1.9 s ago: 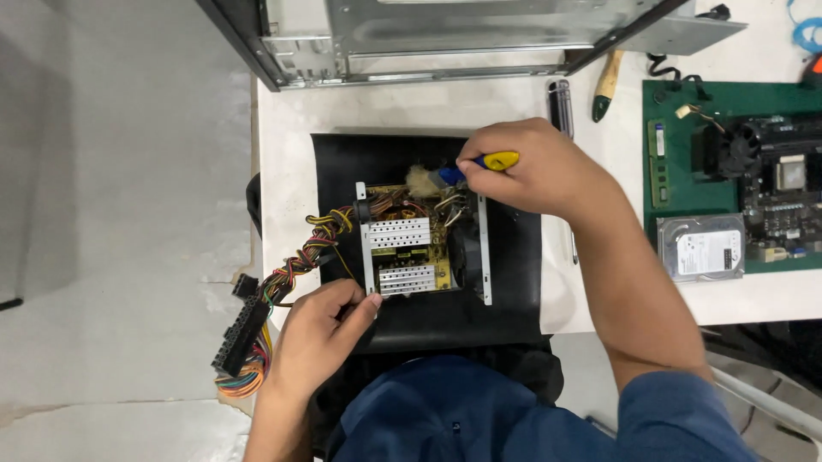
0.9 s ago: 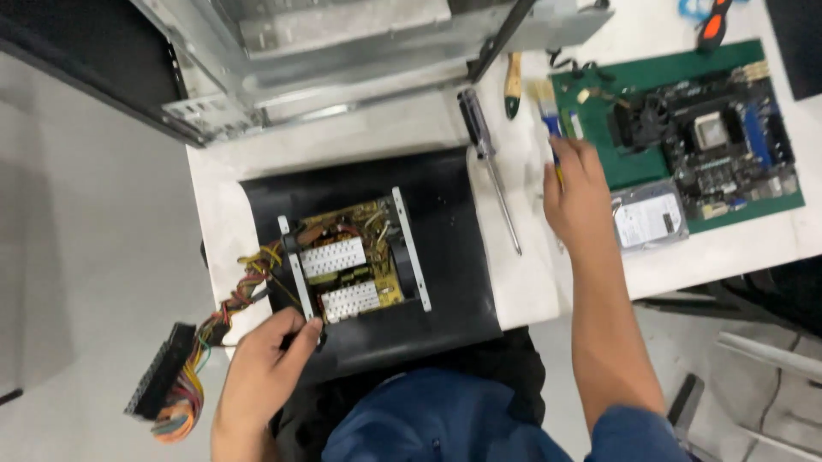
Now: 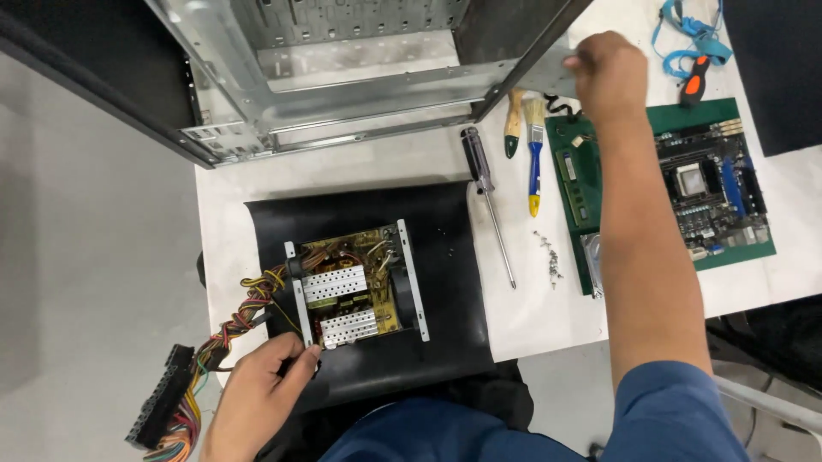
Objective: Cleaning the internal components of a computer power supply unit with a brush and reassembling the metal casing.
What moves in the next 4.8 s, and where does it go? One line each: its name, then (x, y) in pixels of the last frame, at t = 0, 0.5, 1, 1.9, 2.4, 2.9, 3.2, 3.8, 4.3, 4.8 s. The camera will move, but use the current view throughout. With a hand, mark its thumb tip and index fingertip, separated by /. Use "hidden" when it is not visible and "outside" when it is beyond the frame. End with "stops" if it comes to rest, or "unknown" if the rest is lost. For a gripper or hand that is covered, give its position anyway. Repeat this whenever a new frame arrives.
power supply unit base with circuit board and cables: (356, 289) (359, 289) (353, 298) (326, 313) (303, 436) (303, 436) (303, 436) (303, 436) (303, 436) (342, 349)
gray metal power supply cover: (552, 67) (733, 29) (654, 170) (615, 228) (574, 275) (432, 264) (366, 287) (356, 302) (340, 327) (309, 303)
left hand: (315, 348)/(292, 375) (324, 345)/(294, 369) (289, 328)/(286, 318) (282, 270)/(284, 273) (292, 343)/(305, 273) (200, 445)/(286, 318) (241, 347)/(269, 305) (204, 440)/(247, 409) (202, 451)/(263, 428) (316, 350)/(303, 334)
right hand: (570, 53)/(579, 62) (782, 116)/(782, 107) (757, 251)/(744, 259) (672, 290)/(660, 298) (612, 280)/(639, 291) (482, 260)/(476, 272) (427, 322)/(414, 334) (447, 335)/(420, 317) (426, 341)/(376, 303) (369, 343)/(340, 312)

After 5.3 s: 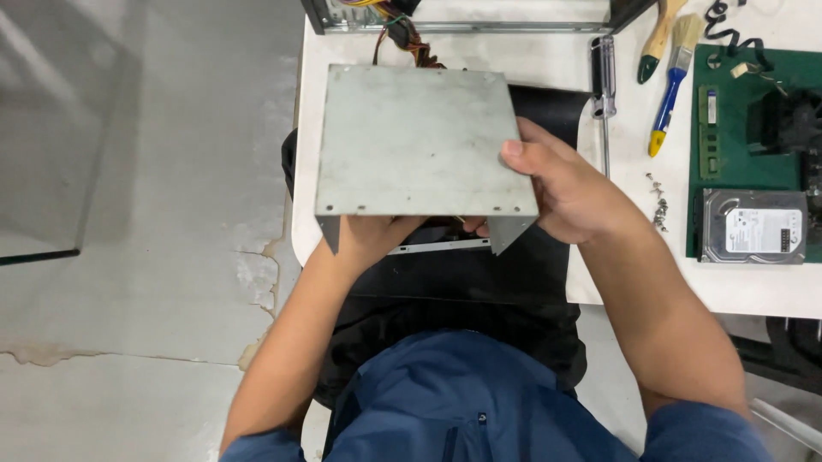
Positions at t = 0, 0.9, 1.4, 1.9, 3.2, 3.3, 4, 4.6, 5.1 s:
power supply unit base with circuit board and cables: (437, 234) (420, 267) (414, 278) (412, 279) (436, 236) hidden hidden hidden hidden
gray metal power supply cover: (421, 144) (423, 149) (430, 154) (435, 153) (428, 151) (425, 164) (442, 182) (435, 184) (449, 182)
left hand: (431, 206)/(430, 202) (394, 190)/(394, 185) (385, 202)/(384, 194) (384, 206)/(384, 196) (463, 236)/(458, 204) (461, 242)/(456, 207) (357, 175)/(360, 207) (362, 186)/(356, 170) (377, 188)/(362, 167)
right hand: (502, 149)/(462, 136) (496, 159)/(495, 112) (504, 157)/(502, 115) (511, 156)/(504, 115) (504, 159)/(503, 110) (499, 163)/(495, 117) (506, 171)/(496, 128) (499, 186)/(502, 119) (514, 181)/(516, 113)

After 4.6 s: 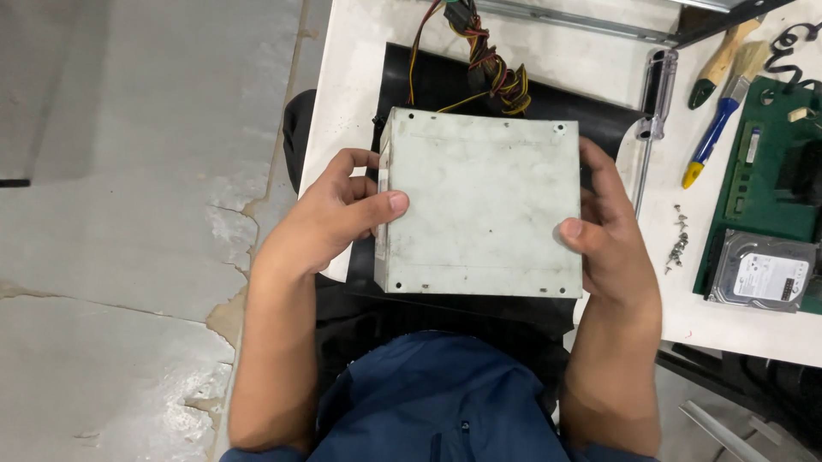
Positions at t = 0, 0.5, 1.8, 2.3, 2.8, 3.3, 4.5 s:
power supply unit base with circuit board and cables: hidden hidden (501, 131) (525, 127) (543, 118) (508, 128) (493, 195)
gray metal power supply cover: (482, 205) (498, 206) (444, 219) (475, 212) (491, 208) (484, 210) (500, 197)
left hand: (400, 198)/(386, 168) (418, 203)/(393, 165) (364, 191)/(374, 149) (411, 199)/(409, 146) (423, 193)/(416, 146) (423, 187)/(419, 141) (391, 171)/(372, 198)
right hand: (564, 226)/(567, 139) (581, 223)/(583, 135) (563, 262)/(547, 179) (576, 245)/(580, 167) (602, 227)/(583, 161) (576, 234)/(567, 166) (594, 191)/(565, 172)

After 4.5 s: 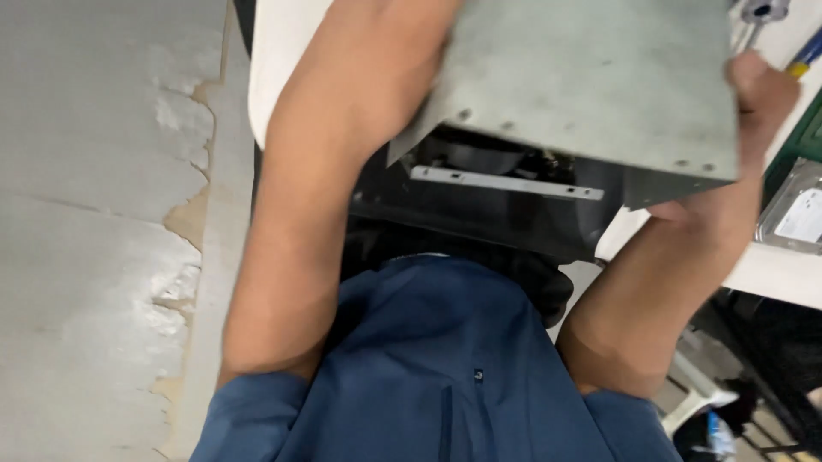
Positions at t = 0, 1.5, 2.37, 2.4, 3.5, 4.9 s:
gray metal power supply cover: (584, 77) (582, 71) (539, 56) (541, 58) (532, 63) (527, 63)
left hand: (411, 7)/(373, 60) (481, 39)/outside (378, 45)/(387, 1) (377, 45)/(389, 1) (370, 38)/(393, 46) (394, 38)/(387, 41)
right hand: (730, 81)/(687, 45) (701, 118)/(682, 29) (643, 71)/(621, 17) (645, 73)/(624, 22) (642, 81)/(636, 46) (629, 69)/(623, 68)

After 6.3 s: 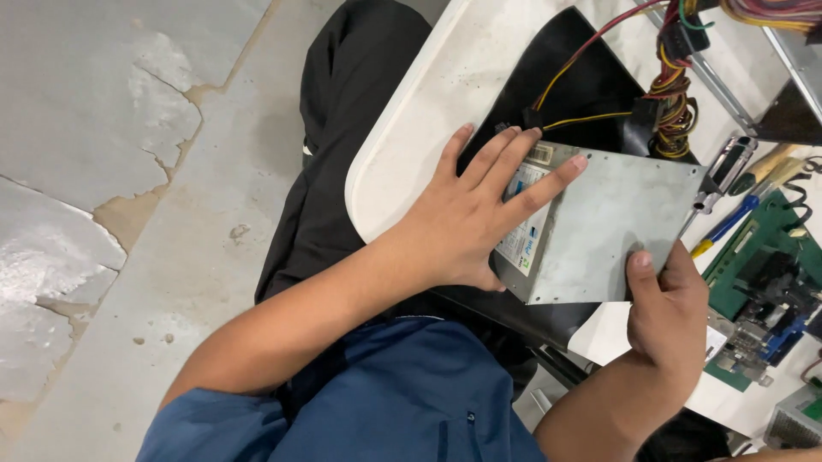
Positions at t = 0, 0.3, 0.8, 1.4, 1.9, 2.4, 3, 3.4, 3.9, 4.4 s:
gray metal power supply cover: (604, 227) (608, 230) (613, 232) (617, 233) (619, 229) (621, 226) (628, 230) (625, 226) stops
left hand: (496, 299)/(575, 167) (493, 300)/(577, 170) (496, 305)/(581, 167) (498, 303)/(576, 169) (577, 276)/(509, 191) (581, 282)/(506, 224) (584, 281)/(512, 251) (581, 272)/(513, 246) (578, 276)/(506, 246) (577, 277)/(505, 257)
right hand: (645, 253)/(640, 226) (681, 247)/(642, 221) (671, 234)/(634, 259) (672, 247)/(630, 211) (663, 249)/(626, 213) (675, 239)/(637, 208) (678, 248)/(636, 204) (673, 247)/(621, 200) (670, 256)/(622, 202) (663, 253)/(628, 207)

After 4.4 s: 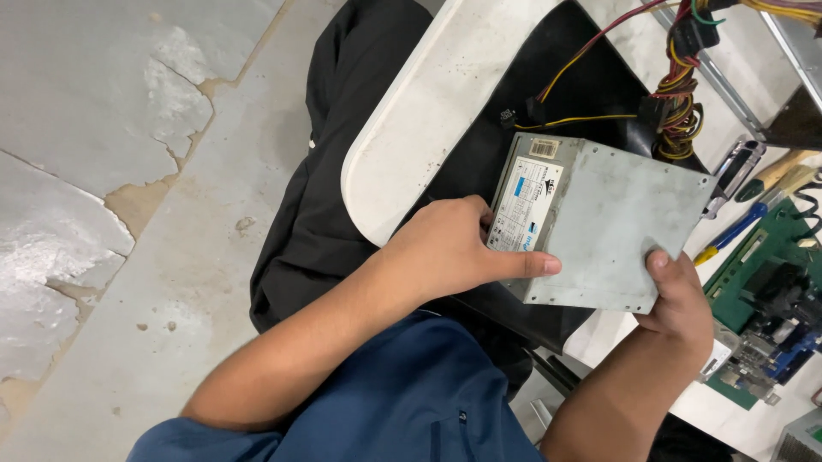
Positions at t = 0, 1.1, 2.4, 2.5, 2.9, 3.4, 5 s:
power supply unit base with circuit board and cables: (587, 222) (583, 223) (580, 217) (581, 217) (582, 216) (578, 215) (551, 225)
gray metal power supply cover: (610, 225) (608, 228) (604, 222) (604, 222) (603, 222) (599, 221) (564, 233)
left hand: (557, 268)/(492, 249) (554, 269)/(494, 246) (538, 254)/(492, 207) (536, 256)/(492, 208) (538, 259)/(494, 207) (536, 255)/(492, 203) (426, 225)/(446, 220)
right hand: (656, 255)/(625, 209) (656, 258)/(621, 209) (662, 255)/(625, 261) (664, 255)/(622, 236) (653, 249)/(616, 244) (646, 249)/(617, 232) (601, 386)/(685, 402)

